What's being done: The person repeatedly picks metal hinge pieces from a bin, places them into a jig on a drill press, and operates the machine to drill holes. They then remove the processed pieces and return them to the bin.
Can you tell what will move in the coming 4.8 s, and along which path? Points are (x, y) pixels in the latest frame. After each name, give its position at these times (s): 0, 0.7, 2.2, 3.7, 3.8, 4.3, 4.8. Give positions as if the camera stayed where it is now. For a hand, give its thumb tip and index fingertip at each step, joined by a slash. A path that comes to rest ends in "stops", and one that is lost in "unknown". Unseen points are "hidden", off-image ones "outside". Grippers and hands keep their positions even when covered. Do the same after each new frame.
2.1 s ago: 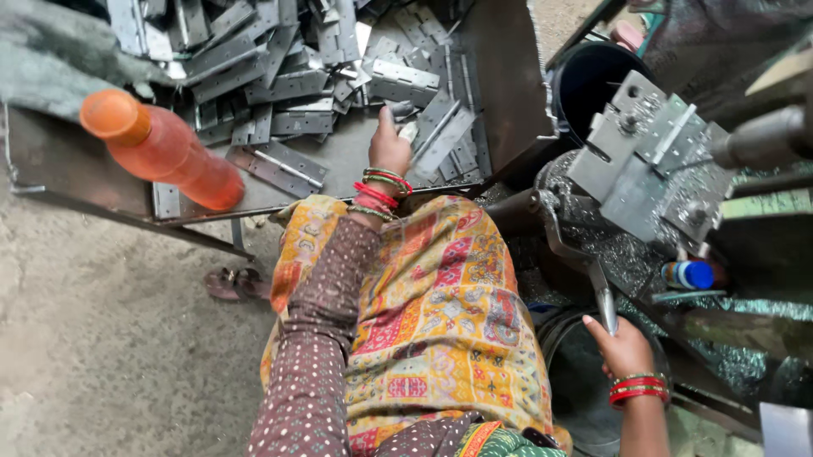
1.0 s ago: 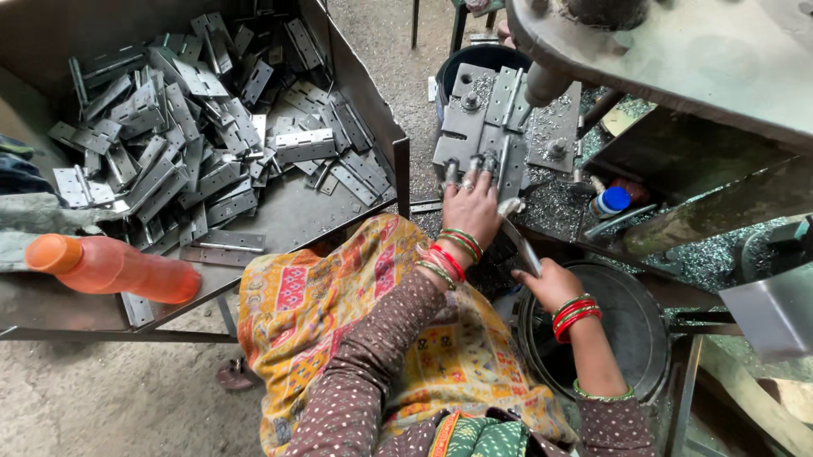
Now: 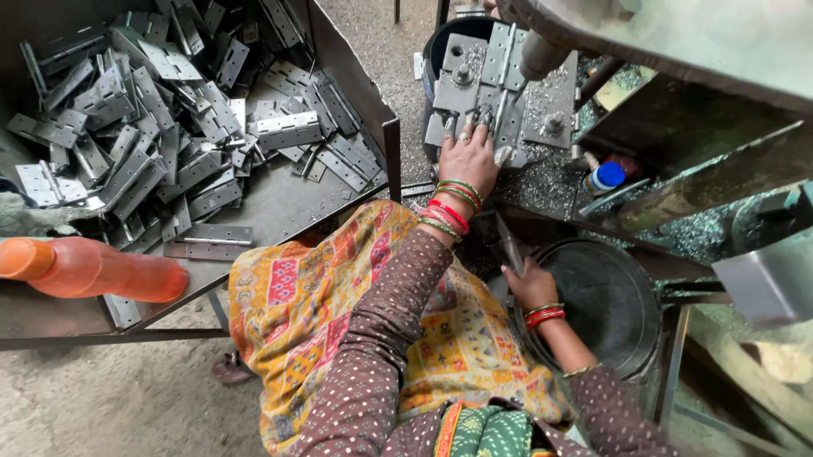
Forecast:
metal drill press lever handle: (509, 246) (513, 242) (513, 229) (512, 239) (518, 228) (512, 236) (520, 225)
steel hinge: (499, 117) (499, 103) (502, 165) (496, 122) (497, 119) (498, 105) (504, 99)
left hand: (502, 150)/(486, 141) (487, 143)/(486, 135) (487, 185)/(488, 171) (492, 157)/(484, 137) (484, 153)/(485, 139) (479, 143)/(481, 131) (487, 138)/(488, 133)
right hand: (501, 265)/(523, 269) (503, 262)/(526, 264) (504, 252)/(529, 256) (501, 261)/(525, 264) (512, 253)/(535, 258) (507, 261)/(527, 261) (515, 253)/(538, 255)

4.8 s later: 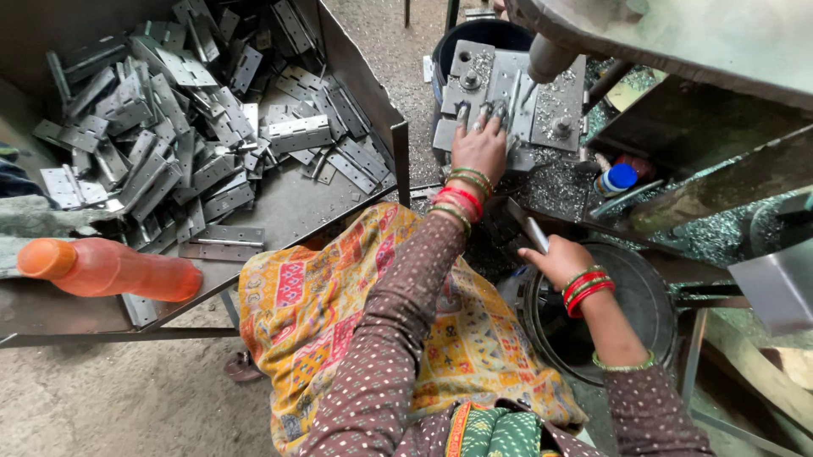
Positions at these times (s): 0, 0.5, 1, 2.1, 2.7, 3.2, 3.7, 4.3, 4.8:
metal drill press lever handle: (530, 227) (532, 229) (528, 225) (525, 238) (546, 229) (581, 250) (560, 241) (526, 230) (525, 230)
steel hinge: (513, 102) (517, 92) (516, 87) (515, 74) stops
steel hinge: (299, 133) (299, 133) (299, 133) (299, 133) (299, 133) (320, 137) (301, 136) (485, 120) (504, 130)
left hand: (496, 140)/(498, 135) (503, 134)/(505, 128) (499, 129)/(500, 125) (499, 111)/(500, 112) (409, 147)/(398, 130) (316, 135)/(321, 115) (318, 151)/(322, 147) (482, 149)/(485, 126) (505, 166)/(491, 154)
right hand: (525, 256)/(548, 258) (527, 257)/(551, 258) (522, 253)/(547, 256) (518, 264)/(542, 266) (540, 251)/(563, 266) (576, 277)/(595, 288) (554, 265)/(573, 274) (521, 252)/(544, 257) (518, 253)/(542, 258)

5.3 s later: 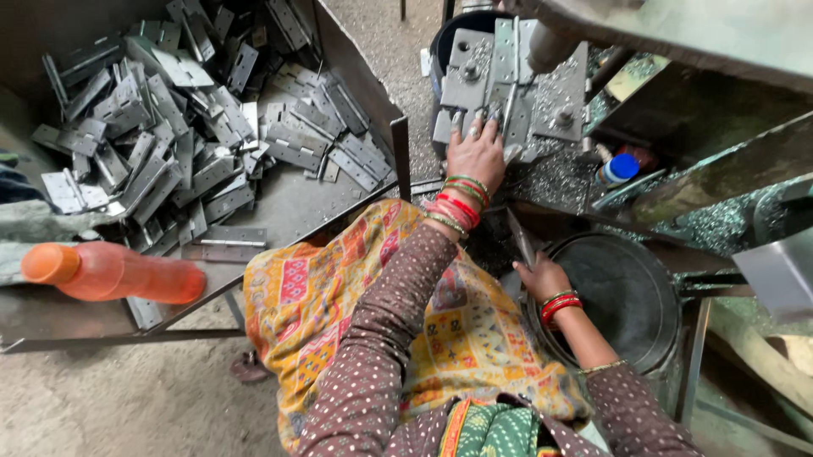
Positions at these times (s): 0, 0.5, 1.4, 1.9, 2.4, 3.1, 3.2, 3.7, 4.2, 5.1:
steel hinge: (508, 112) (506, 98) (515, 66) (507, 147) (472, 130) (507, 117) (508, 117) (508, 99) (512, 81) (508, 66)
left hand: (497, 151)/(495, 141) (493, 142)/(491, 137) (499, 116)/(497, 111) (498, 183)/(499, 166) (520, 134)/(508, 124) (503, 143)/(496, 131) (498, 144)/(496, 132) (505, 126)/(500, 117) (504, 125)/(502, 118) (474, 149)/(471, 125)

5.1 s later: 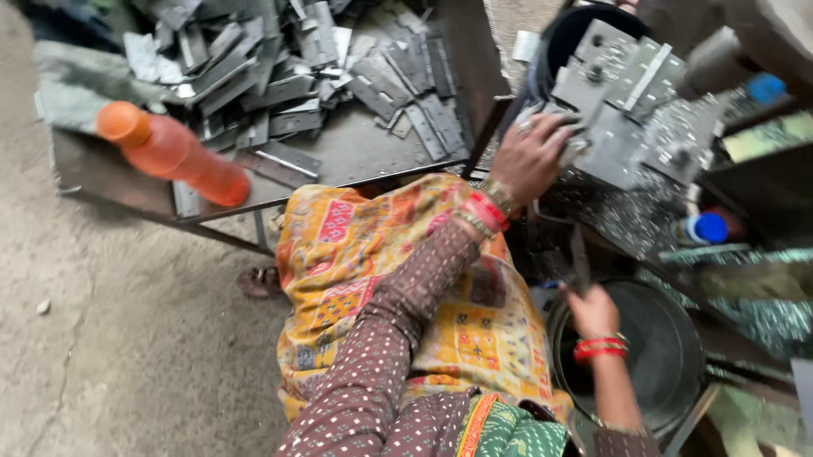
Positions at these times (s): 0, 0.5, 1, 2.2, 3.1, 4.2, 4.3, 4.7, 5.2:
metal drill press lever handle: (579, 260) (611, 277) (603, 274) (579, 241) (579, 249) (570, 251) (565, 258) (574, 248) (578, 248)
steel hinge: (377, 91) (373, 75) (374, 88) (615, 137) (619, 116) (636, 101) (638, 101) (635, 94) (639, 87)
left hand: (560, 153)/(568, 127) (392, 88)/(405, 74) (402, 122)/(405, 115) (609, 169)/(573, 160) (590, 153)/(586, 147) (599, 144)/(595, 140) (598, 147)/(597, 140) (592, 139)/(590, 135) (591, 134)/(588, 132)
right hand: (562, 283)/(574, 294) (595, 303)/(613, 325) (586, 299)/(602, 318) (566, 264)/(592, 277) (565, 275)/(587, 285) (558, 275)/(579, 286) (552, 277)/(565, 284) (559, 271)/(579, 283) (564, 270)/(584, 281)

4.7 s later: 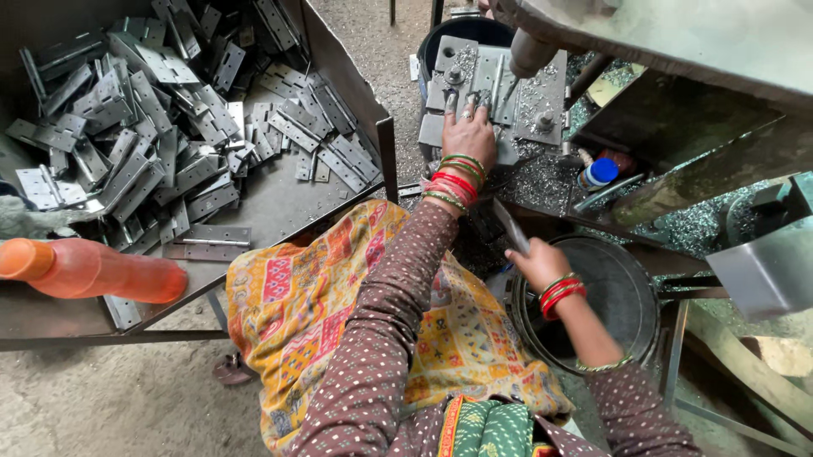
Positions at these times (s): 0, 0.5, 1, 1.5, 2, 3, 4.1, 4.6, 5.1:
metal drill press lever handle: (512, 228) (515, 228) (512, 230) (510, 222) (508, 223) (511, 231) (517, 227) (524, 237) (540, 243)
steel hinge: (497, 86) (496, 80) (495, 73) (500, 155) (459, 118) (491, 116) (496, 77) (490, 72) (490, 72)
left hand: (485, 132)/(483, 129) (482, 128)/(480, 127) (484, 118)/(482, 124) (492, 177)/(489, 171) (479, 133)/(460, 105) (494, 144)/(485, 126) (490, 122)/(487, 117) (445, 153)/(436, 137) (365, 168)/(330, 160)
right hand: (507, 254)/(528, 258) (509, 252)/(531, 255) (508, 255)/(528, 262) (503, 244)/(528, 251) (503, 244)/(525, 252) (512, 258)/(533, 260) (512, 253)/(536, 257) (517, 259)/(536, 265) (532, 267)/(556, 281)

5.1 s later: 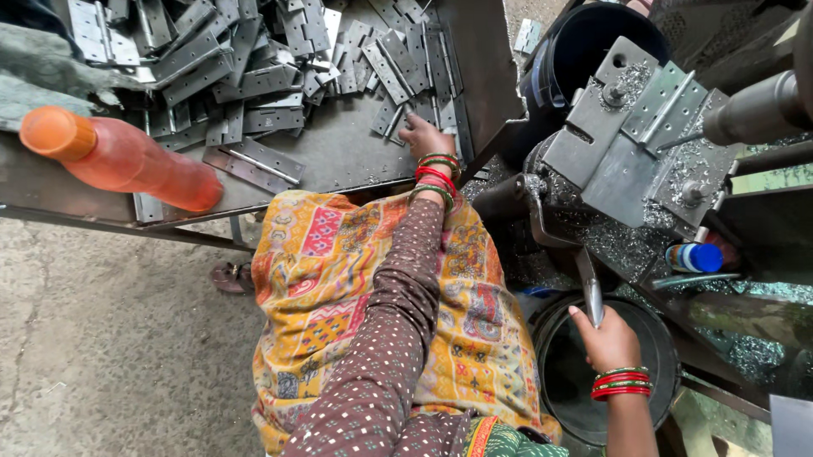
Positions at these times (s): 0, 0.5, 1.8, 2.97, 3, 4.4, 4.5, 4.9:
metal drill press lever handle: (589, 287) (589, 292) (588, 270) (565, 252) (566, 252) (567, 254) stops
steel hinge: (666, 109) (666, 109) (666, 109) (666, 109) (666, 109) (677, 71) (680, 62) hidden
steel hinge: (394, 66) (392, 57) (474, 73) (547, 117) (557, 121) (630, 139) (637, 124) (640, 123)
left hand: (440, 132)/(407, 107) (439, 89)/(412, 54) (449, 106)/(428, 63) (508, 99)/(504, 71) (519, 103)/(516, 75) (588, 161)/(587, 147) (594, 156)/(586, 148) (594, 152)/(592, 142)
right hand: (571, 308)/(588, 330) (571, 314)/(587, 340) (572, 292)/(585, 308) (551, 272)/(567, 286) (551, 271)/(568, 285) (553, 280)/(571, 292) stops

